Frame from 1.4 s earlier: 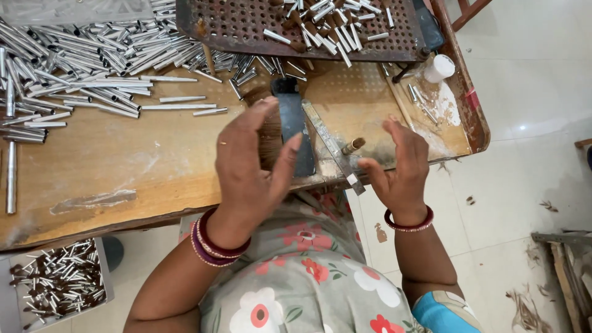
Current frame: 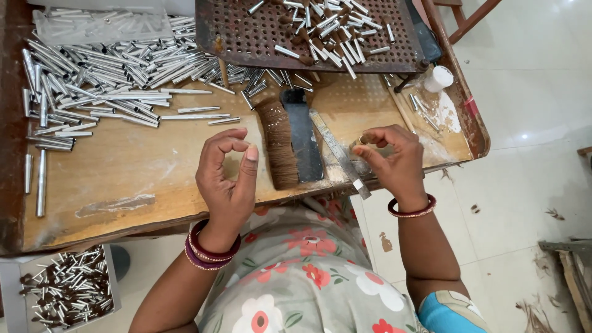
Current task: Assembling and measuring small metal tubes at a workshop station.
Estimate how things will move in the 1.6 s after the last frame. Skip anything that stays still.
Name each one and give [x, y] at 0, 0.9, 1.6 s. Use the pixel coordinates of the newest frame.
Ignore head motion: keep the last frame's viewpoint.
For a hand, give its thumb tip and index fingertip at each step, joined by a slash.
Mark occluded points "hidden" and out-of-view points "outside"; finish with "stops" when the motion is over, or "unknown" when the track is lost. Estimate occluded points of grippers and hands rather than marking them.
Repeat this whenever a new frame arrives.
small tuft of brown bristles: [361, 141] [361, 181] [358, 189]
left hand: [252, 148]/[245, 148] [351, 179]/[348, 185] [305, 168]/[303, 164]
right hand: [353, 146]/[366, 137] [377, 182]/[372, 177] [368, 187]/[371, 179]

